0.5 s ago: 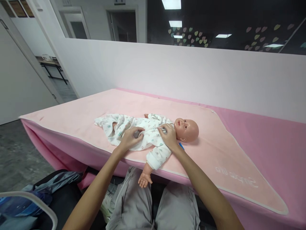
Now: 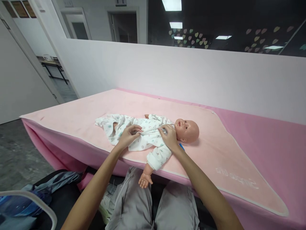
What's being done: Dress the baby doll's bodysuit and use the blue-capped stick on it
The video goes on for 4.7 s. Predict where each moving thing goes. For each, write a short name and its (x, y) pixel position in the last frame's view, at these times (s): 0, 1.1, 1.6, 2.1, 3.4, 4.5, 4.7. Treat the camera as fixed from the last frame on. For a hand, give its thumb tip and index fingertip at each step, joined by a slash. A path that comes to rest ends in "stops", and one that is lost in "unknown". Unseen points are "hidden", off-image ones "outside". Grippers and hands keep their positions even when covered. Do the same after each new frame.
blue-capped stick: (183, 148) (183, 148) (183, 148) (187, 154) stops
right hand: (160, 129)/(160, 130) (160, 131)/(159, 131) (186, 164)/(188, 159) (196, 164)/(196, 161) stops

